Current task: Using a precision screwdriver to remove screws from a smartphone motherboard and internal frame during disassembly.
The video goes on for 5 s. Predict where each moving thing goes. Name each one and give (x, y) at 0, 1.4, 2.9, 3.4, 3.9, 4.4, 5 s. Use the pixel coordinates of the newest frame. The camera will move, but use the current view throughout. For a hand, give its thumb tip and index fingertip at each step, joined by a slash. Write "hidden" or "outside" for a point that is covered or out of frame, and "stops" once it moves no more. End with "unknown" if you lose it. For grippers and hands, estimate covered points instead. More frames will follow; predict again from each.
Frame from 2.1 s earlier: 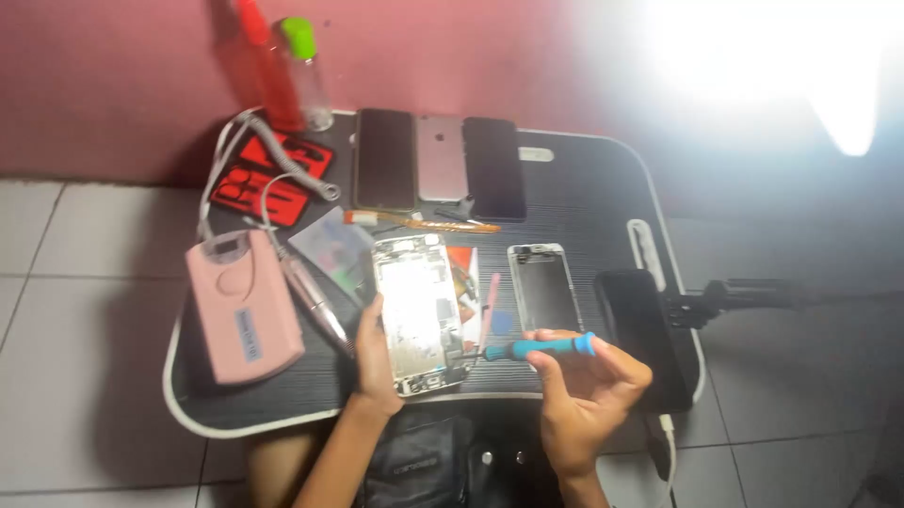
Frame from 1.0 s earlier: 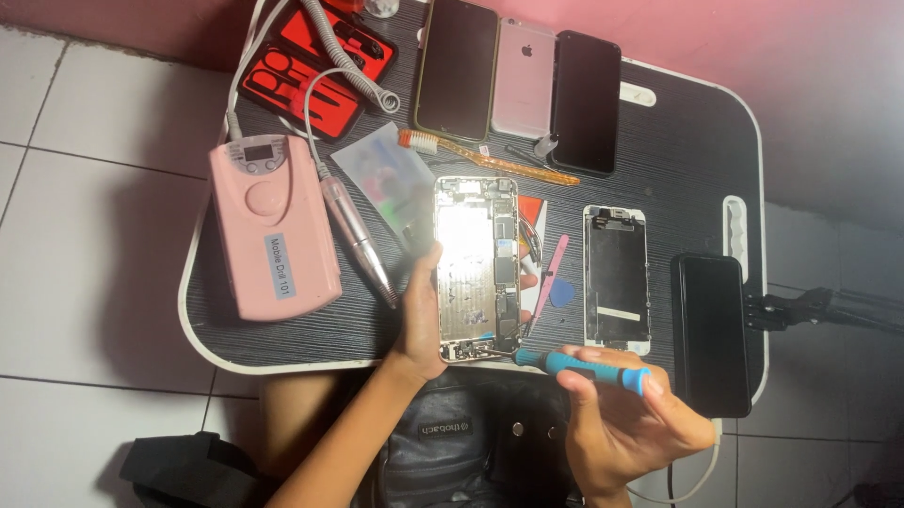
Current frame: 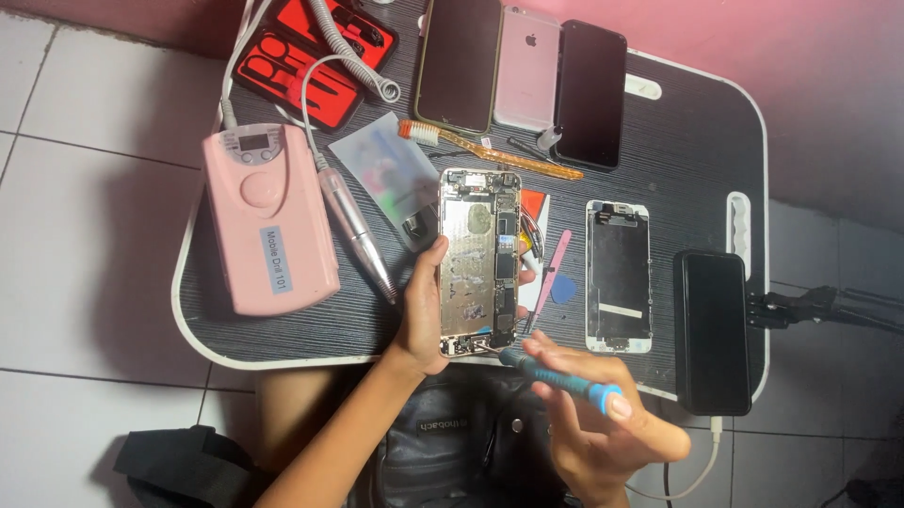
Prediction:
right hand: (537, 385)/(619, 400) (539, 383)/(613, 393) (521, 391)/(610, 387) (535, 373)/(616, 383) (520, 395)/(617, 385) (533, 374)/(610, 378) (517, 374)/(616, 387)

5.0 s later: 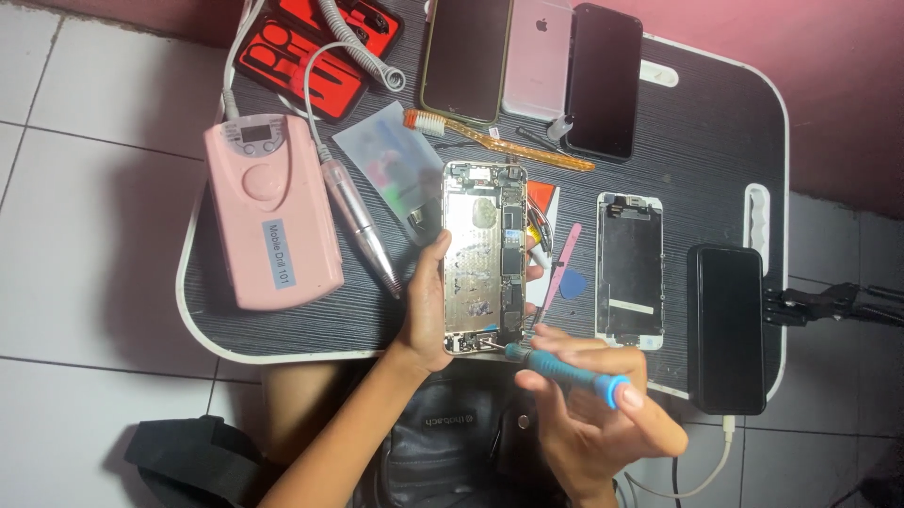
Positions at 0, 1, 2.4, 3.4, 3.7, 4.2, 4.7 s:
blue precision screwdriver: (561, 371) (612, 370) (575, 360) (582, 368) (579, 368) (585, 362) (568, 366)
right hand: (523, 372)/(625, 386) (573, 372)/(669, 396) (542, 368)/(638, 384) (535, 386)/(647, 385) (534, 396)/(644, 387) (546, 371)/(656, 378) (549, 384)/(632, 383)

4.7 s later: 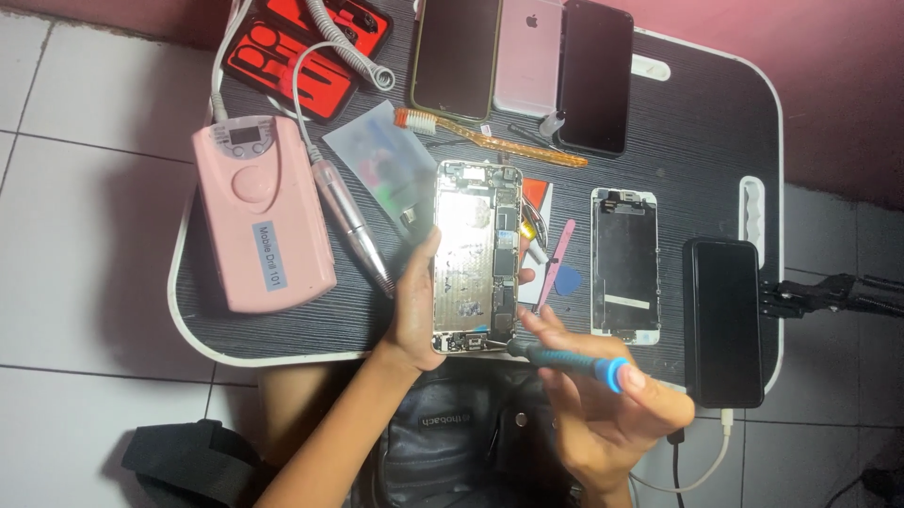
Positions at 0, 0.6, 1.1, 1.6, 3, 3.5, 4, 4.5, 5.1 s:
opened smartphone chassis: (477, 257) (480, 257) (479, 257) (480, 258) (485, 261) (470, 256) (482, 270) (480, 268) (503, 262)
blue precision screwdriver: (562, 360) (578, 374) (566, 369) (557, 374) (731, 462) (810, 403) (733, 306) (789, 348) (532, 378)
left hand: (438, 232)/(504, 219) (436, 232)/(505, 217) (434, 231)/(503, 215) (435, 234)/(503, 220) (444, 231)/(508, 212) (442, 229)/(497, 204) (456, 242)/(506, 215) (443, 237)/(505, 221) (463, 237)/(533, 225)
right hand: (544, 378)/(626, 377) (536, 372)/(639, 397) (547, 386)/(634, 392) (505, 400)/(610, 391) (700, 442)/(755, 454) (775, 389)/(804, 355) (739, 322)/(731, 288) (747, 342)/(736, 312) (522, 374)/(505, 340)

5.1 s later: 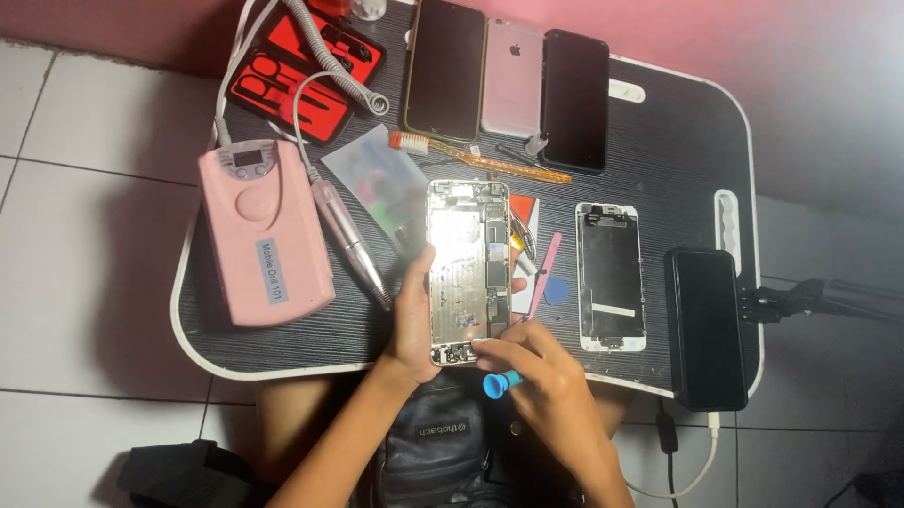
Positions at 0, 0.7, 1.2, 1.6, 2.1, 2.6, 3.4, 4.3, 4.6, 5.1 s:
opened smartphone chassis: (469, 272) (468, 276) (469, 275) (466, 274) (467, 276) (465, 276) (463, 276) (453, 281) stops
blue precision screwdriver: (504, 381) (500, 365) (487, 363) (480, 360) (483, 360) (502, 356) (498, 355) (678, 274) (660, 273) (638, 274)
small metal bracket: hidden hidden hidden hidden hidden hidden hidden (622, 267) (612, 268) (598, 265)
left hand: (429, 250)/(495, 236) (429, 261)/(487, 238) (431, 261)/(487, 239) (428, 257)/(487, 239) (428, 257)/(489, 241) (427, 258)/(488, 241) (427, 258)/(487, 242) (407, 249)/(473, 247) stops
right hand: (496, 379)/(476, 346) (491, 376)/(472, 343) (491, 369)/(476, 347) (509, 370)/(480, 347) (512, 369)/(481, 348) (516, 368)/(483, 352) (512, 366)/(480, 347) (632, 270)/(622, 281) (618, 268)/(614, 281) (611, 274)/(611, 271)

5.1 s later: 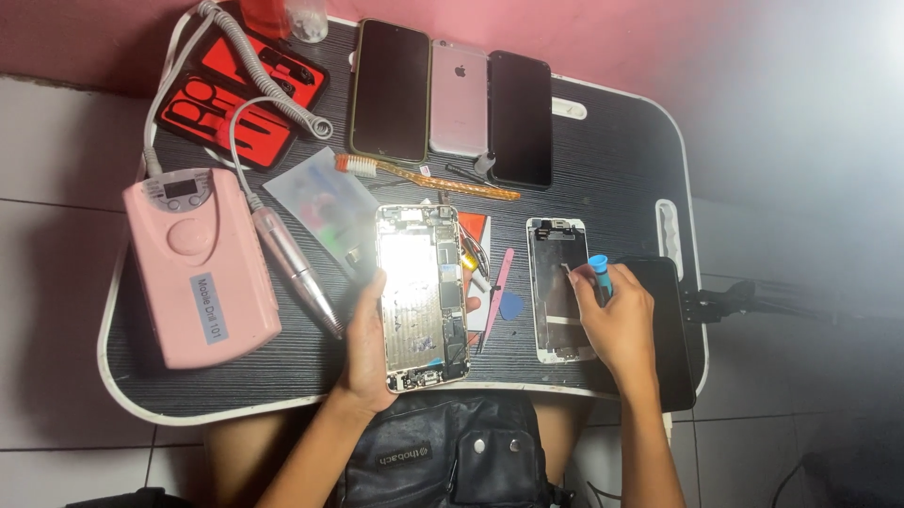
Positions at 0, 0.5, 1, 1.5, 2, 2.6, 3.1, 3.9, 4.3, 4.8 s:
blue precision screwdriver: (603, 279) (608, 284) (599, 280) (609, 274) (604, 276) (600, 275) (609, 267) (612, 261) (606, 253) (567, 354)
small metal bracket: (565, 271) (562, 275) (562, 275) (566, 269) (572, 268) (566, 268) (577, 268) (578, 261) (578, 247) (570, 248)
right hand: (577, 280)/(578, 276) (578, 291)/(583, 279) (572, 284)/(575, 277) (581, 278)/(582, 274) (585, 275)/(581, 269) (577, 282)/(580, 274) (590, 277)/(594, 266) (594, 272)/(590, 261) (590, 258)/(589, 250) (534, 354)/(526, 330)

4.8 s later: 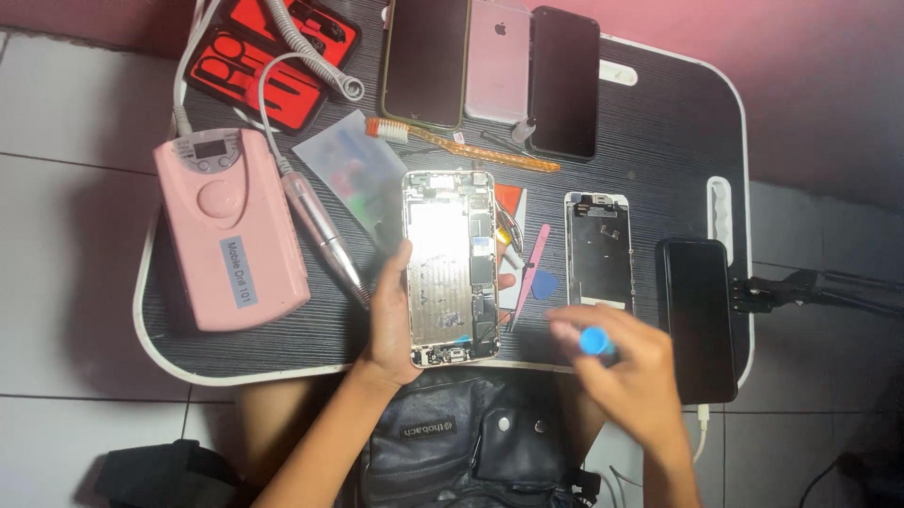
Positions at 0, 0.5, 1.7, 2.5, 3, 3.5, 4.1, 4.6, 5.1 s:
blue precision screwdriver: (597, 344) (496, 394) (666, 359) (515, 351) (489, 352) (628, 286) (634, 282) (715, 340) (609, 375)
right hand: (562, 342)/(555, 317) (477, 391)/(463, 354) (629, 347)/(623, 334) (481, 357)/(478, 338) (485, 369)/(468, 349) (596, 291)/(591, 291) (600, 287)/(609, 297) (717, 328)/(682, 317) (610, 385)/(630, 369)

